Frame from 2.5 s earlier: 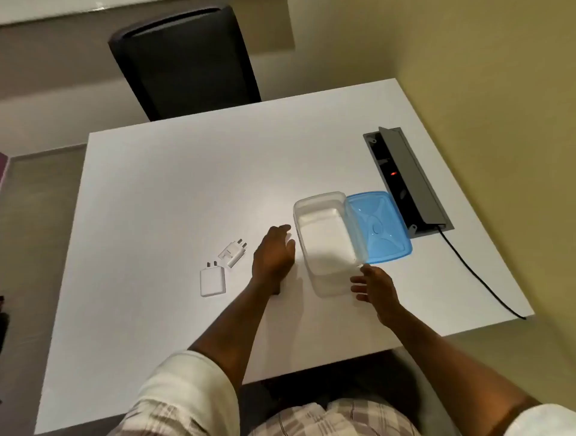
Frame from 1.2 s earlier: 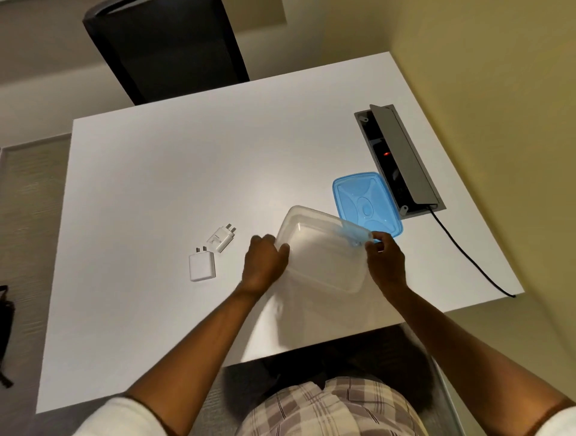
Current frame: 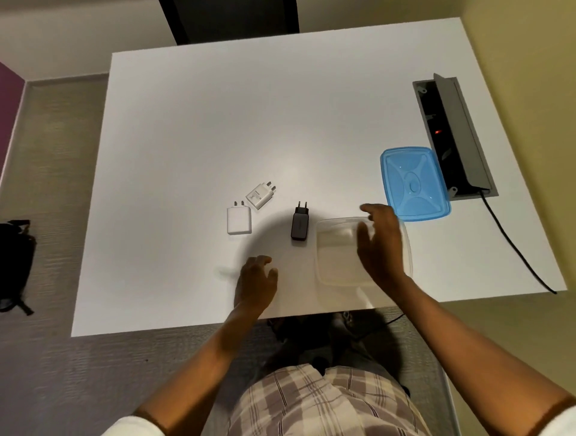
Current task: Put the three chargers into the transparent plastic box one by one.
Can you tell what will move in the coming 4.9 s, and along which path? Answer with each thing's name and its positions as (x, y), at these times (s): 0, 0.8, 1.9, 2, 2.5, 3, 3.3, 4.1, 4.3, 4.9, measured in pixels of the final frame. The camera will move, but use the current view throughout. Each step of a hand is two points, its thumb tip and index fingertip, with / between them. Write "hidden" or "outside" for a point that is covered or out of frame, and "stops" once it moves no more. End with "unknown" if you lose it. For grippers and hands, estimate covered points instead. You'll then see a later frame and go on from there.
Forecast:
large square white charger: (239, 219) (239, 219) (337, 243) (340, 246) (326, 252) (320, 244) stops
left hand: (271, 270)/(267, 260) (247, 265)/(234, 248) stops
right hand: (358, 225)/(357, 210) (227, 236)/(238, 204) (333, 262)/(344, 223) (337, 265)/(346, 226) (328, 270)/(331, 236) (325, 258)/(334, 225) (269, 229)/(278, 203) (250, 204)/(264, 182) (258, 208)/(261, 184) (259, 213)/(264, 187)

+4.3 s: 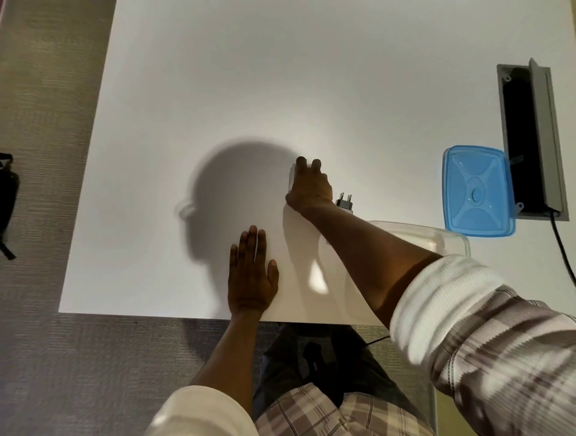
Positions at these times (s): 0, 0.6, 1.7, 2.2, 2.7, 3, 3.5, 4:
small white charger: (293, 178) (311, 187) (398, 258) stops
black charger: (345, 204) (345, 204) (345, 204) (345, 204) (345, 204) (345, 204) (330, 210) (315, 215)
right hand: (295, 193)/(302, 165) (305, 206)/(316, 174) (388, 272)/(403, 245) (399, 268)/(412, 242) (327, 238)/(334, 217) (308, 232)/(316, 197) (320, 218)/(317, 185) (322, 212)/(322, 190)

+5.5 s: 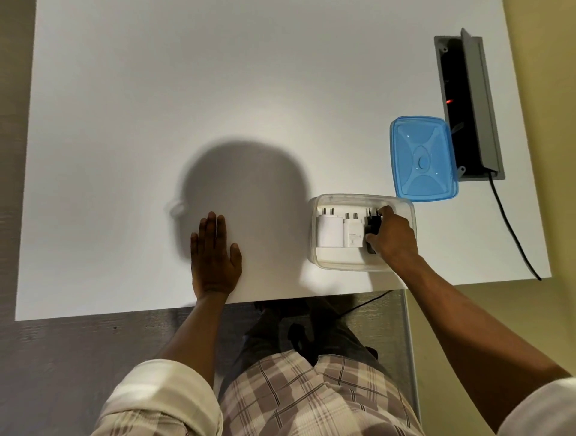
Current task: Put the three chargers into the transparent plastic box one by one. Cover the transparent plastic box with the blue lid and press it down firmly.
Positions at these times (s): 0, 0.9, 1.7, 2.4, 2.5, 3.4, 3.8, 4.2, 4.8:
blue plastic lid: (423, 159) (423, 159) (426, 161) (423, 147) (426, 139) (380, 217) (368, 235) stops
left hand: (231, 246)/(216, 220) (258, 225)/(244, 204) (405, 135)/(393, 127) (414, 104)/(394, 107) (411, 94)/(394, 101) (325, 186)/(327, 184) (342, 223)/(321, 198) (350, 234)/(325, 199) (347, 244)/(323, 201)
right hand: (368, 236)/(381, 215) (406, 197)/(412, 191) (453, 198)/(460, 198) (463, 182)/(464, 174) (473, 173)/(471, 166) (426, 251)/(447, 234) (403, 269)/(423, 249) (407, 265)/(420, 245) (411, 250)/(423, 238)

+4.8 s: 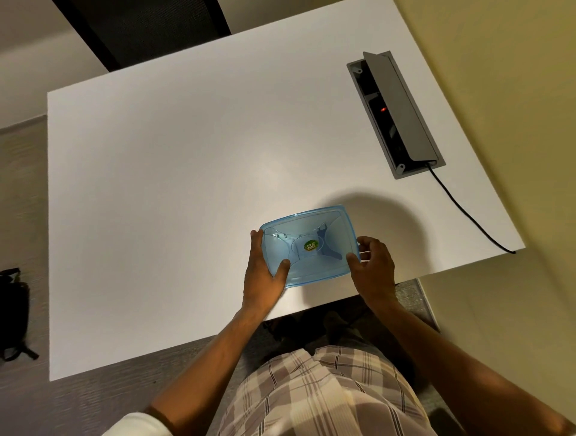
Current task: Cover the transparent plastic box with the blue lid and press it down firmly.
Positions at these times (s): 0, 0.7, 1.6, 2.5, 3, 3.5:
transparent plastic box: (311, 250) (311, 250) (311, 250) (308, 242) (300, 226) (299, 228)
blue plastic lid: (311, 246) (313, 250) (309, 245) (303, 233) (296, 221) (297, 225)
black charger: (328, 243) (328, 243) (328, 243) (324, 237) (316, 221) hidden
left hand: (287, 261)/(258, 229) (290, 267)/(265, 236) (286, 252)/(264, 227) (288, 247)/(268, 219) (281, 232)/(262, 207) (289, 231)/(273, 204)
right hand: (349, 253)/(359, 241) (349, 260)/(362, 246) (334, 232)/(345, 205) (327, 228)/(340, 198) (318, 213)/(328, 183) (303, 227)/(315, 192)

